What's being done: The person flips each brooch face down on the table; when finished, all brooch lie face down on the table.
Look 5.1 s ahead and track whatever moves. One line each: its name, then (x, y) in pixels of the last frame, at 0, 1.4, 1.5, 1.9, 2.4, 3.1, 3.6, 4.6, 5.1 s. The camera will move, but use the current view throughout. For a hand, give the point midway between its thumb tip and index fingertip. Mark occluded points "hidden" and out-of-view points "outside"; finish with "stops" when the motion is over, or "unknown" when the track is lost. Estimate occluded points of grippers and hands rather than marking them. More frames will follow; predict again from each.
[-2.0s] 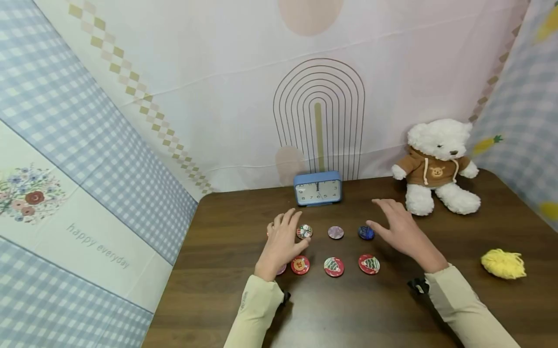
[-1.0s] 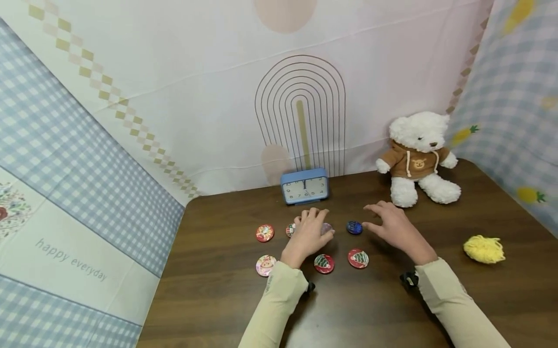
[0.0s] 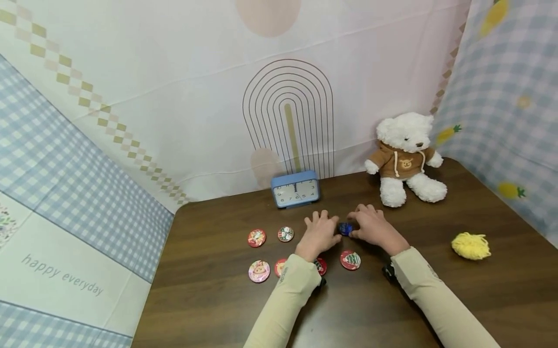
left hand: (343, 227) (345, 228) (344, 228) (342, 227) (339, 226) (343, 224) (345, 227) (338, 230) (329, 231)
right hand: (350, 226) (352, 229) (352, 229) (352, 228) (350, 226) (354, 226) (354, 228) (349, 223) (338, 224)

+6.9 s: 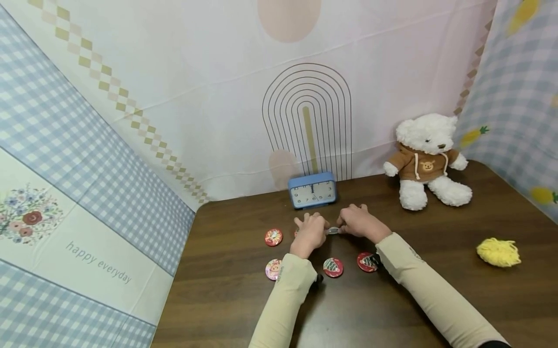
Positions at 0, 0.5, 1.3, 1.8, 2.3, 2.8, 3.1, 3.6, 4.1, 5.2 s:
left hand: (332, 231) (330, 231) (328, 233) (329, 234) (331, 232) (330, 231) (330, 232) (331, 234) (329, 234) (319, 236)
right hand: (341, 232) (343, 231) (343, 230) (342, 232) (340, 232) (338, 231) (340, 230) (340, 231) (340, 229) (326, 225)

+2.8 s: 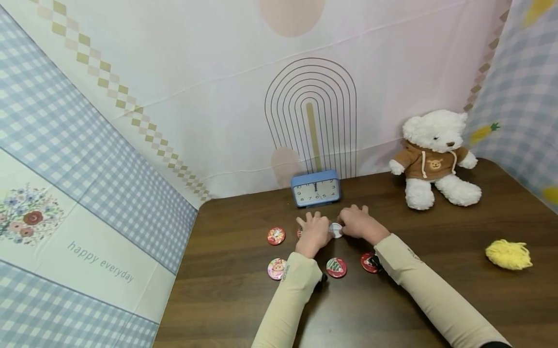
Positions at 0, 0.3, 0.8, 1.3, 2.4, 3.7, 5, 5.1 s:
left hand: (334, 231) (334, 231) (335, 234) (332, 233) (323, 236) (304, 235) (303, 231) (302, 231)
right hand: (342, 231) (343, 230) (344, 231) (344, 229) (329, 225) (312, 235) (315, 231) (314, 230)

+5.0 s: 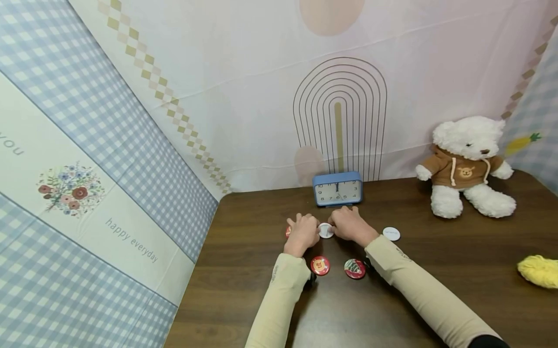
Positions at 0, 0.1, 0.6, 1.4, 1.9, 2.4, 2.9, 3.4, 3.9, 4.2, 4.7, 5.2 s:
left hand: (321, 230) (321, 230) (320, 232) (321, 233) (319, 231) (304, 233) (298, 233) (295, 235) (295, 235) (296, 234) (298, 231) (296, 229)
right hand: (334, 231) (333, 230) (335, 230) (335, 229) (334, 226) (316, 229) (304, 231) (301, 234) (301, 235) (301, 234) (304, 231) (304, 229)

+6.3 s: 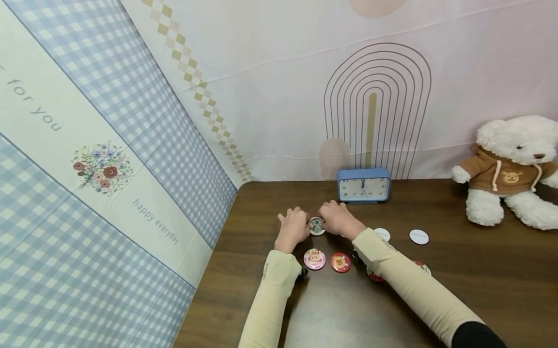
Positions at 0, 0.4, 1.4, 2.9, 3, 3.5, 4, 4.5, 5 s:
left hand: (312, 226) (312, 227) (312, 228) (307, 237) (307, 241) (306, 255) (308, 259) (309, 259) (309, 253)
right hand: (325, 224) (326, 223) (326, 222) (318, 240) (318, 244) (317, 259) (320, 263) (320, 263) (317, 255)

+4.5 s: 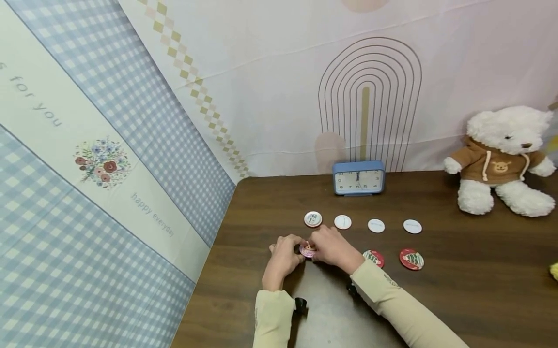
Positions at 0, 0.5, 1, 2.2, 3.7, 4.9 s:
pink cartoon brooch: (308, 249) (305, 244) (307, 238) (308, 245) (303, 244) hidden
left hand: (306, 252) (306, 245) (304, 243) (306, 245) (334, 257) (338, 245)
right hand: (317, 255) (314, 247) (317, 240) (319, 245) (341, 257) (348, 247)

